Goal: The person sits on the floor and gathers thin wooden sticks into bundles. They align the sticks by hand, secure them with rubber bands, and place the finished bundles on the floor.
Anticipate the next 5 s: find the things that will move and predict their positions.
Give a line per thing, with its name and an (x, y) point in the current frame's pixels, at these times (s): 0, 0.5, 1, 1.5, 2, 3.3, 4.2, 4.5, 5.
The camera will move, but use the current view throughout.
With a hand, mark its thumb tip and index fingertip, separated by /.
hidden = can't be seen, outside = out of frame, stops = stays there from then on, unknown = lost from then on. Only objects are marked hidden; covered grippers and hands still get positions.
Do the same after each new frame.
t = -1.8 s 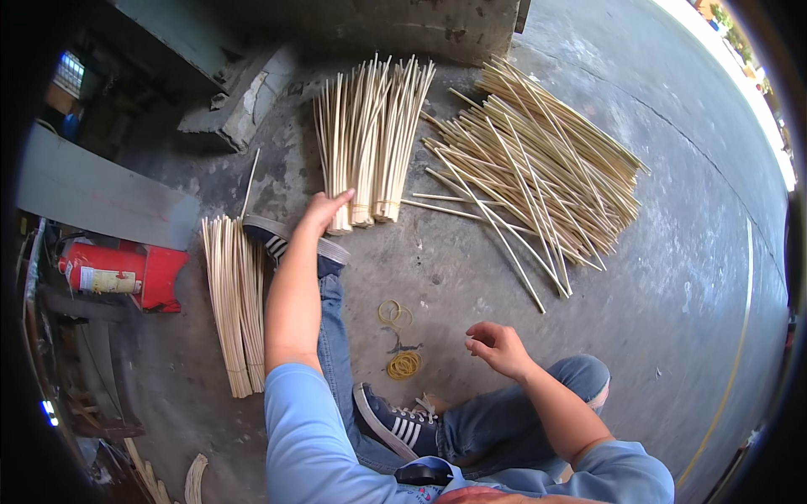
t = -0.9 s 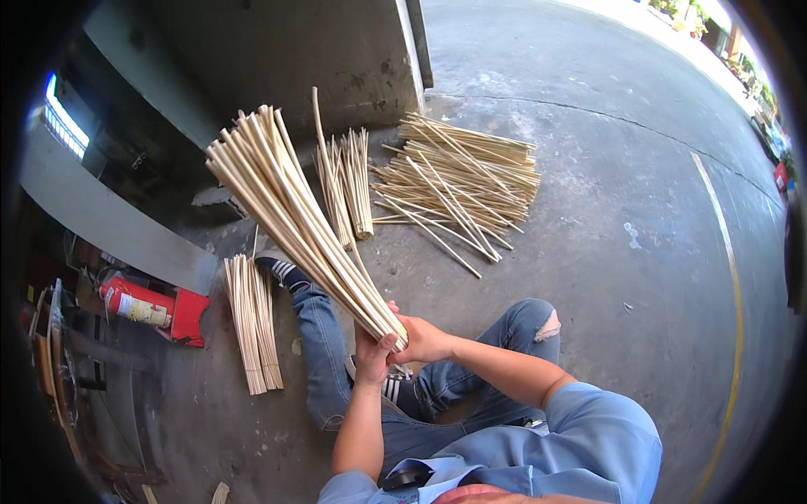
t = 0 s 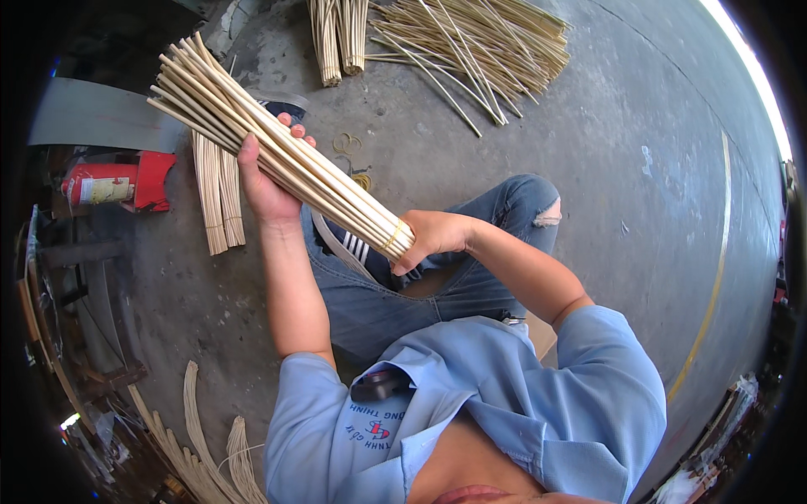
banded bundle of wooden sticks: (280, 154) (283, 179) (242, 171) (274, 142) (159, 168) hidden hidden hidden hidden
banded bundle of wooden sticks: (325, 35) (325, 35) (325, 35) (325, 35) (325, 35) (314, 50) (276, 141) (311, 169) (315, 137)
left hand: (246, 138)/(267, 108) (251, 168)/(268, 137) (243, 178)/(262, 148) (319, 191)/(301, 162) (178, 204)/(157, 202) (315, 105)/(314, 105) (319, 164)/(325, 134) (376, 189)/(355, 138) (351, 180)/(337, 127)
right hand: (398, 274)/(388, 259) (359, 260)/(344, 229) (377, 251)/(371, 215) (334, 250)/(324, 208) (427, 188)/(435, 180) (405, 170)/(408, 171) (352, 210)/(357, 170) (355, 205)/(357, 148) (378, 219)/(364, 181)

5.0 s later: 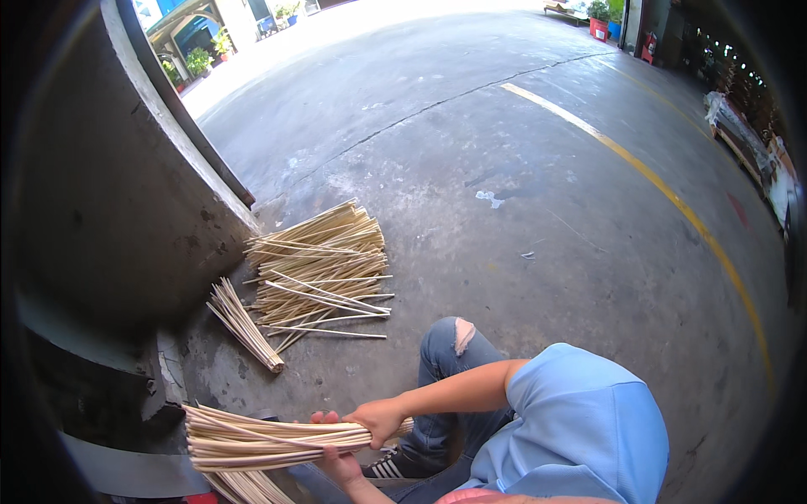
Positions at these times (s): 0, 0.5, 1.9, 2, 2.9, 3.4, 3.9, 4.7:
banded bundle of wooden sticks: (288, 440) (293, 462) (277, 476) (273, 482) (276, 493) (291, 485) (291, 499) outside
left hand: (328, 448)/(296, 422) (277, 468)/(272, 447) (275, 478)/(269, 464) (274, 481)/(266, 466) (293, 481)/(296, 473) (290, 486)/(286, 470) (292, 495)/(299, 483) outside
right hand: (375, 448)/(346, 435) (416, 472)/(372, 454) (393, 464)/(354, 446) (387, 466)/(350, 450) (374, 486)/(323, 463) (399, 486)/(350, 472) (402, 489)/(361, 474) (374, 475)/(359, 456)

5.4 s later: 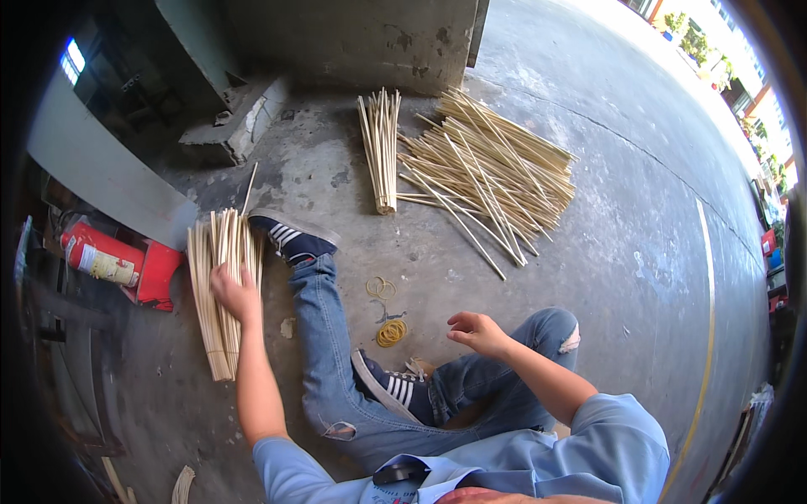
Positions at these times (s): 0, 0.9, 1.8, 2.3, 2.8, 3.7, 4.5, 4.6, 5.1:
banded bundle of wooden sticks: (382, 154) (400, 194) (433, 273) (426, 353) (395, 338) (377, 347) (332, 364) (328, 367) (338, 359)
left hand: (241, 264)/(222, 261) (410, 291)/(401, 281) (467, 336)/(440, 301) (472, 335)/(456, 299) (397, 383)/(389, 282) (337, 338)/(347, 296) (313, 359)/(332, 337) (320, 362)/(337, 340) (346, 361)/(356, 336)
right hand: (448, 335)/(450, 324) (449, 313)/(439, 300) (431, 339)/(423, 300) (441, 326)/(440, 306) (459, 408)/(424, 395) (454, 426)/(428, 384) (432, 401)/(415, 361) (424, 405)/(406, 361) (427, 402)/(410, 356)

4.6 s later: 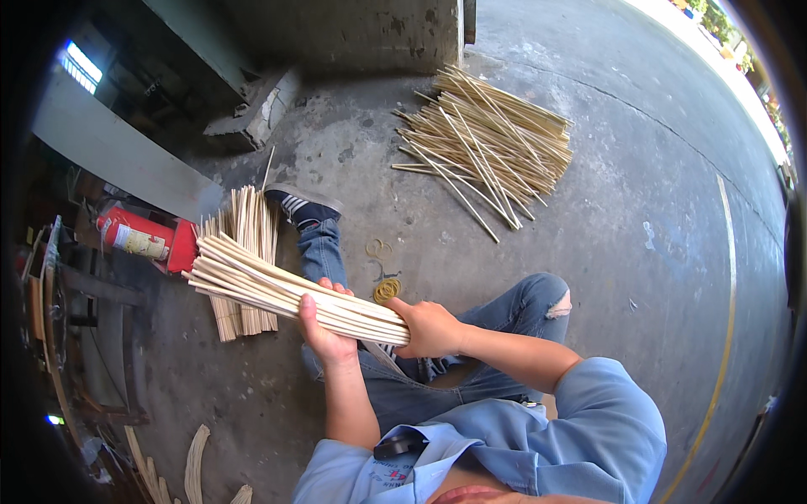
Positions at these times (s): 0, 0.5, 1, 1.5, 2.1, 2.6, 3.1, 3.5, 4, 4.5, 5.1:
banded bundle of wooden sticks: (300, 296) (306, 288) (306, 293) (323, 296) (308, 291) (316, 289) (305, 295) (192, 264) (224, 257) hidden hidden
large bunch of loose wooden sticks: hidden hidden hidden hidden hidden hidden hidden hidden (463, 164) (462, 167) (459, 182)
left hand: (300, 297)/(319, 282) (320, 296)/(335, 279) (312, 296)/(327, 278) (314, 295)/(319, 262) (313, 296)/(329, 275) (332, 294)/(339, 275) (347, 302)/(335, 288) (209, 267)/(179, 258) (360, 257)/(360, 245) (452, 199)/(448, 203) (452, 196)/(455, 204)
right hand: (400, 352)/(386, 309) (401, 349)/(387, 303) (410, 351)/(393, 303) (418, 367)/(397, 315) (414, 350)/(398, 303) (417, 356)/(403, 308) (379, 364)/(367, 318) (465, 265)/(473, 235) (491, 153)/(511, 128) (497, 167)/(495, 148) (473, 172)/(491, 159)

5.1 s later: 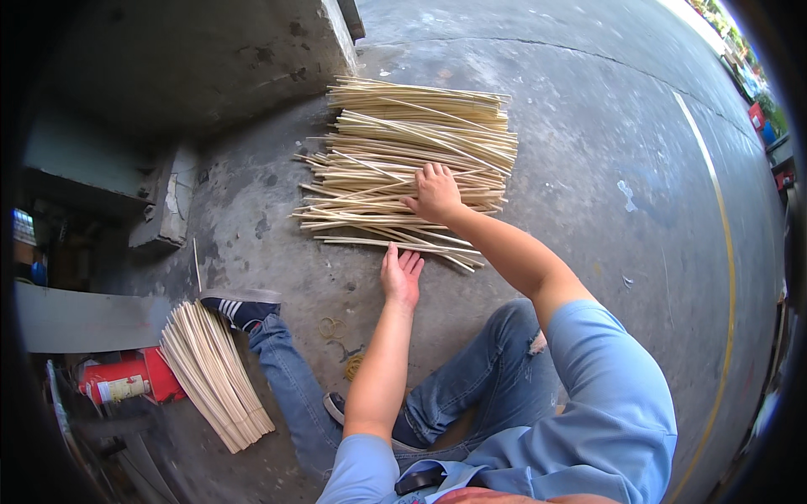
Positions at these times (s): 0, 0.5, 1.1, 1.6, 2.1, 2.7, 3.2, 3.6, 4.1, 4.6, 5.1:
large bunch of loose wooden sticks: (391, 214) (383, 231) (371, 260) (339, 272) (355, 271) (343, 273) (315, 285) (358, 305) (375, 315) (329, 347) (338, 368)
small bunch of loose wooden sticks: hidden hidden hidden hidden hidden hidden hidden hidden hidden (384, 247) (439, 241)
left hand: (387, 240)/(395, 240) (376, 251)/(391, 250) (371, 272)/(391, 264) (370, 281)/(360, 273) (409, 323)/(393, 296) (407, 315)/(389, 295) (359, 308)/(348, 291) (360, 303)/(360, 295) (384, 312)/(382, 303) (338, 343)/(338, 339) (352, 383)/(347, 363)
right hand: (403, 200)/(419, 174) (395, 255)/(412, 212) (389, 290)/(400, 254) (365, 295)/(364, 275) (384, 339)/(388, 285) (383, 328)/(382, 287) (377, 346)/(374, 306) (380, 333)/(381, 321) (399, 337)/(393, 329) (415, 284)/(428, 261) (389, 324)/(393, 304)

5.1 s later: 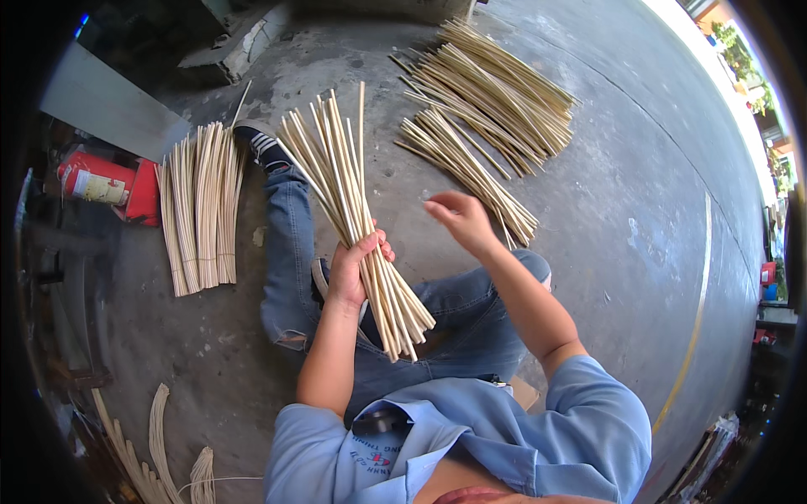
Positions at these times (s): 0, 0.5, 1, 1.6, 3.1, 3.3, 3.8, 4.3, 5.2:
large bunch of loose wooden sticks: (357, 227) (383, 243) (388, 258) (416, 247) (399, 238) (385, 235) (398, 240) stops
left hand: (373, 237)/(373, 221) (396, 274)/(396, 260) (398, 295)/(397, 284) (422, 286)/(423, 275) (409, 266)/(405, 254) (403, 262)/(400, 253) (410, 263)/(408, 250) stops
right hand: (425, 207)/(431, 197) (397, 239)/(393, 235) (417, 243)/(416, 254) (457, 228)/(433, 246) (426, 231)/(424, 236) (434, 228)/(428, 230) (420, 241)/(421, 245) (417, 237)/(414, 244) (407, 247)/(404, 250)

